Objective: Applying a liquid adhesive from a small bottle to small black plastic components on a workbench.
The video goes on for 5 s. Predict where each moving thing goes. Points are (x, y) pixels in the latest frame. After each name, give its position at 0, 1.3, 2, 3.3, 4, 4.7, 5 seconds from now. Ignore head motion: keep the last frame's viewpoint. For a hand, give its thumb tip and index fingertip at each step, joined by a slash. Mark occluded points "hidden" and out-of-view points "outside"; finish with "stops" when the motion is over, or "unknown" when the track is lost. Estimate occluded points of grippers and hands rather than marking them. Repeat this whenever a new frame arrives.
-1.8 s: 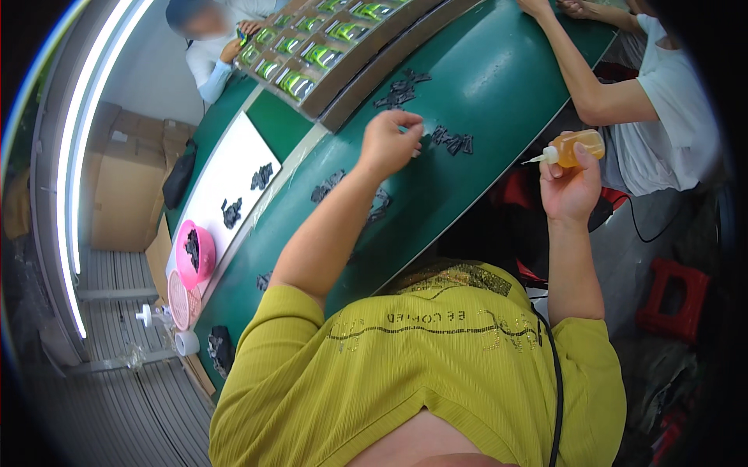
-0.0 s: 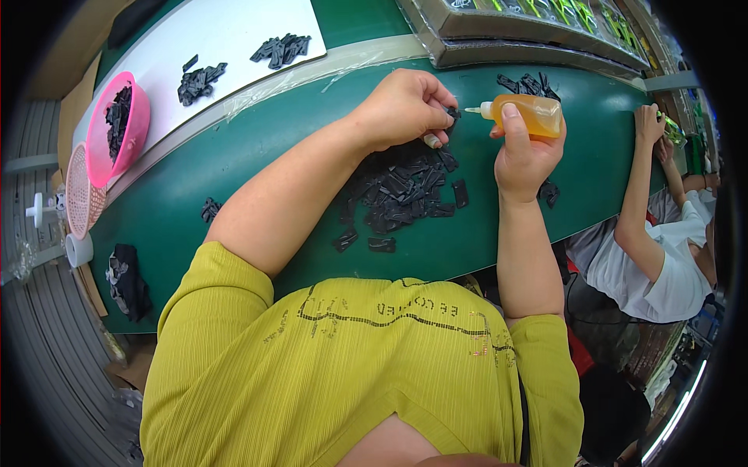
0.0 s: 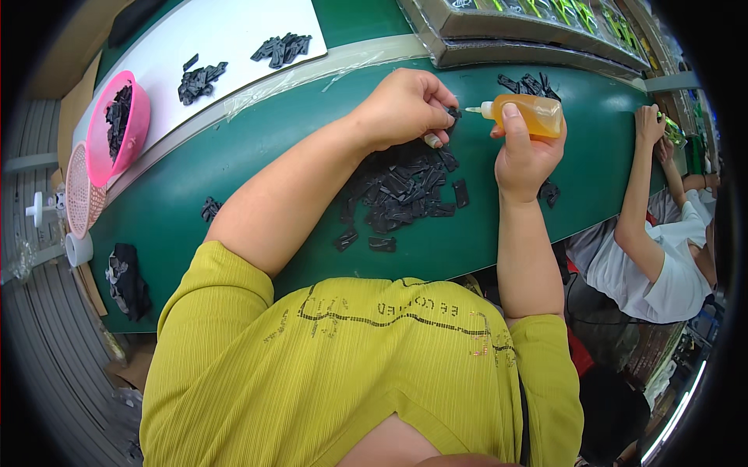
squeeze bottle of amber glue: (525, 116) (519, 121) (610, 175) (597, 146) (522, 97) stops
left hand: (451, 119)/(451, 108) (450, 116)/(451, 107) (453, 121)/(455, 108) (455, 126)/(437, 122) (453, 109)/(451, 99) (446, 109)/(448, 104) (447, 110)/(448, 105)
right hand: (511, 106)/(526, 101) (506, 116)/(517, 104) (618, 175)/(613, 166) (606, 149)/(598, 131) (537, 93)/(520, 84) (510, 93)/(523, 85) (511, 92)/(522, 85)

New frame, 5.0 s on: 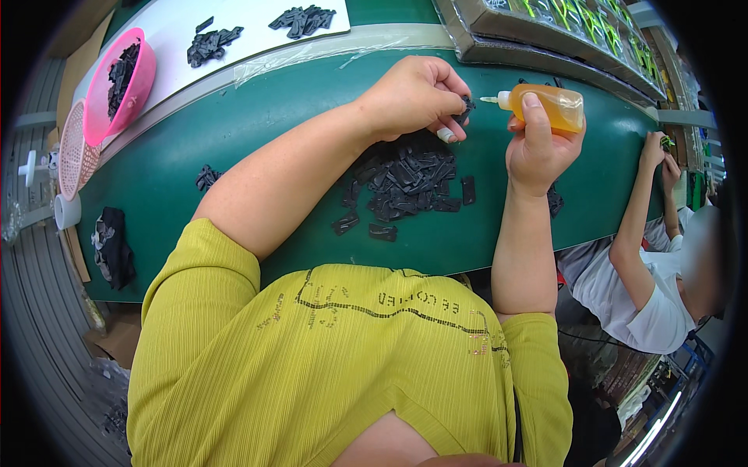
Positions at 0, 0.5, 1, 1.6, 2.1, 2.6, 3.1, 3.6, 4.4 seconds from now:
squeeze bottle of amber glue: (543, 107) (557, 112) (537, 110) (573, 120) (640, 265) (627, 269) (609, 225) (562, 134) (548, 127)
small black plastic piece: (465, 109) (464, 108) (462, 109) (465, 107) (537, 165) hidden hidden hidden hidden
small black plastic piece: (467, 190) (467, 190) (467, 190) (467, 190) (470, 173) (473, 155) (475, 134) (461, 114) (470, 123)
left hand: (466, 104)/(466, 99) (463, 102)/(465, 97) (463, 103)/(462, 96) (466, 102)/(466, 96) (535, 163)/(532, 157) (474, 171)/(480, 154) (469, 141)/(471, 129) (463, 114)/(464, 97) (469, 123)/(467, 114)
right hand: (533, 97)/(544, 92) (548, 103)/(555, 98) (525, 104)/(535, 95) (564, 115)/(570, 104) (645, 276)/(647, 248) (634, 279)/(635, 256) (616, 230)/(613, 207) (556, 125)/(562, 118) (535, 118)/(551, 111)

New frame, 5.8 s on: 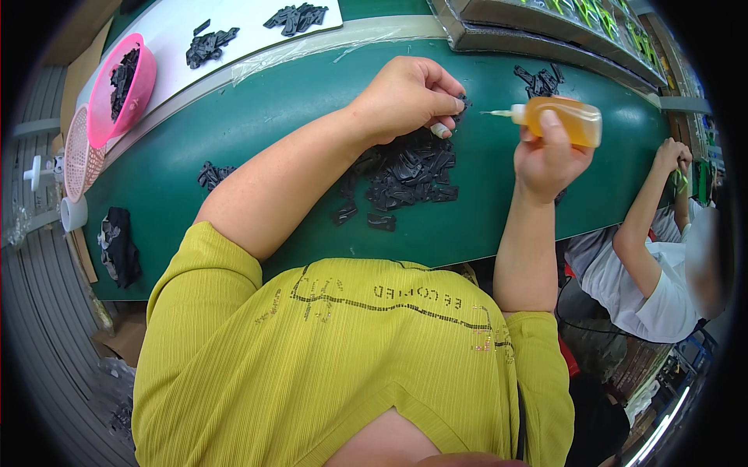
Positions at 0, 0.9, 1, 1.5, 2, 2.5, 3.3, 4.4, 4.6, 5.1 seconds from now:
squeeze bottle of amber glue: (561, 121) (634, 229) (631, 223) (601, 194) (557, 157) (564, 162) (551, 160) (542, 164) (538, 163) (627, 226)
small black plastic piece: (381, 221) (381, 221) (381, 221) (427, 176) (478, 127) (475, 142) hidden (470, 142) (470, 141) (488, 151)
left hand: (462, 105)/(459, 96) (451, 146)/(445, 131) (395, 181)/(392, 162) (403, 176)/(385, 175) (485, 136)/(454, 124) (468, 143)/(469, 127) unknown
right hand: (540, 110)/(554, 101) (641, 242)/(638, 220) (637, 235)/(635, 212) (610, 201)/(604, 176) (568, 161)/(552, 137) (555, 155)/(565, 145) (540, 149)/(552, 143) (532, 159)/(546, 144) (522, 160)/(545, 144) (632, 234)/(632, 212)

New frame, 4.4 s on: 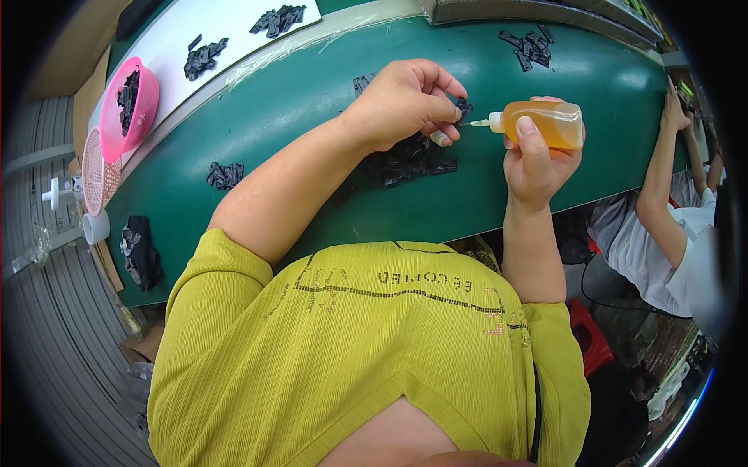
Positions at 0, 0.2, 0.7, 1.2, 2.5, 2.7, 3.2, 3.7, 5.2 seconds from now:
squeeze bottle of amber glue: (540, 124) (536, 123) (643, 184) (644, 217) (543, 108) (541, 107) (557, 114) (534, 113) (614, 160)
small black plastic piece: (462, 110) (461, 110) (481, 117) hidden hidden hidden hidden hidden hidden
left hand: (459, 112)/(459, 99) (458, 112)/(457, 98) (484, 111)/(478, 98) (486, 120)/(477, 104) (458, 107)/(456, 92) stops
right hand: (528, 119)/(542, 103) (519, 122)/(541, 103) (649, 193)/(646, 169) (651, 218)/(648, 192) (527, 101)/(544, 91) (522, 101)/(542, 91) (537, 105)/(550, 97) (516, 110)/(534, 94) (619, 164)/(614, 136)

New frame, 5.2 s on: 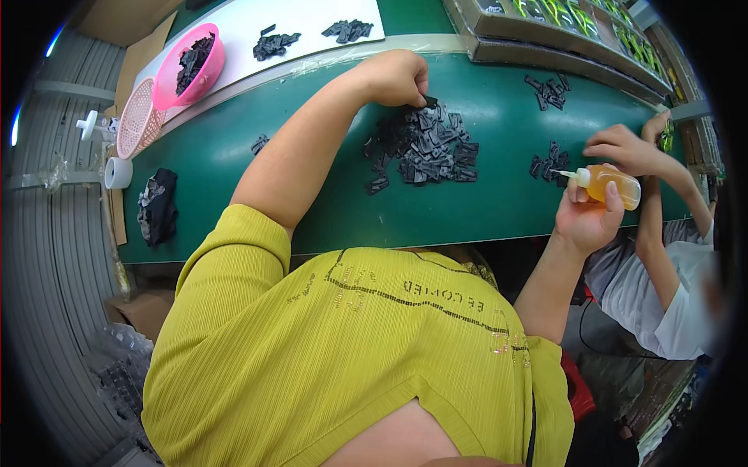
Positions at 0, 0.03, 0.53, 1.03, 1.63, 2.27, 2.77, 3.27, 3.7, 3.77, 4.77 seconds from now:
squeeze bottle of amber glue: (609, 186) (607, 184) (566, 129) (558, 129) (551, 129) (563, 135) (565, 137) (564, 137) (564, 137) (564, 137) (550, 137)
small black plastic piece: (429, 102) (429, 101) (477, 120) (469, 105) (458, 88) (475, 113) (466, 112) (457, 112) (468, 112) (468, 114) (475, 132)
left hand: (418, 102)/(417, 90) (418, 102)/(415, 90) (477, 138)/(462, 120) (486, 116)/(471, 118) (467, 99)/(474, 74) (472, 107)/(480, 102) (476, 112)/(480, 113) (476, 128)/(475, 118) (480, 119)/(479, 116) (480, 118)/(480, 115) (478, 130)/(477, 123)
right hand: (613, 188)/(610, 166) (612, 187)/(609, 164) (566, 126)/(562, 113) (564, 126)/(558, 118) (553, 128)/(549, 120) (564, 132)/(556, 118) (564, 135)/(562, 122) unknown

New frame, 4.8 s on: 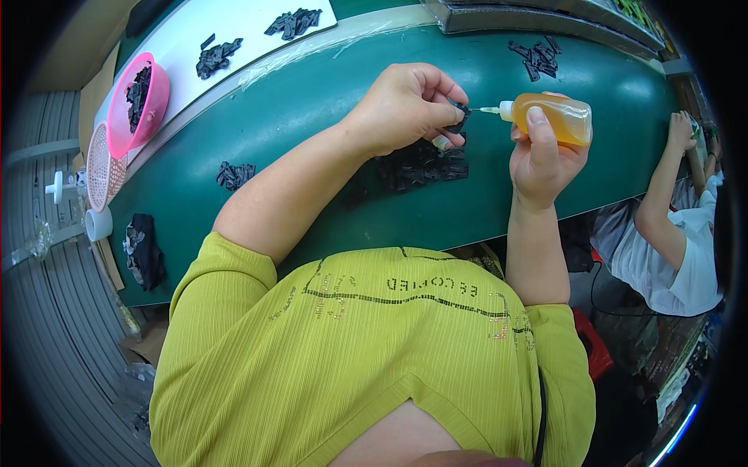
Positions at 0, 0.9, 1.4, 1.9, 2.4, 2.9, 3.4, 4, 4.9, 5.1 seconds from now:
squeeze bottle of amber glue: (549, 118) (553, 119) (534, 121) (531, 119) (630, 162) (637, 186) (611, 152) (536, 113) (526, 107) (541, 113)
small black plastic piece: (458, 117) (458, 117) (458, 119) (457, 119) (469, 106) hidden hidden hidden hidden hidden
left hand: (462, 114)/(460, 104) (462, 115)/(460, 107) (463, 110)/(460, 103) (464, 109)/(460, 103) (471, 98)/(471, 89) (478, 76)/(466, 68) (429, 128)/(419, 116) (447, 113)/(449, 100) stops
right hand: (537, 111)/(551, 101) (538, 115)/(549, 101) (524, 121)/(534, 98) (518, 118)/(527, 97) (634, 167)/(630, 146) (643, 193)/(639, 170) (619, 159)/(610, 130) (523, 103)/(532, 96) (513, 101)/(525, 94) (523, 104)/(533, 98)

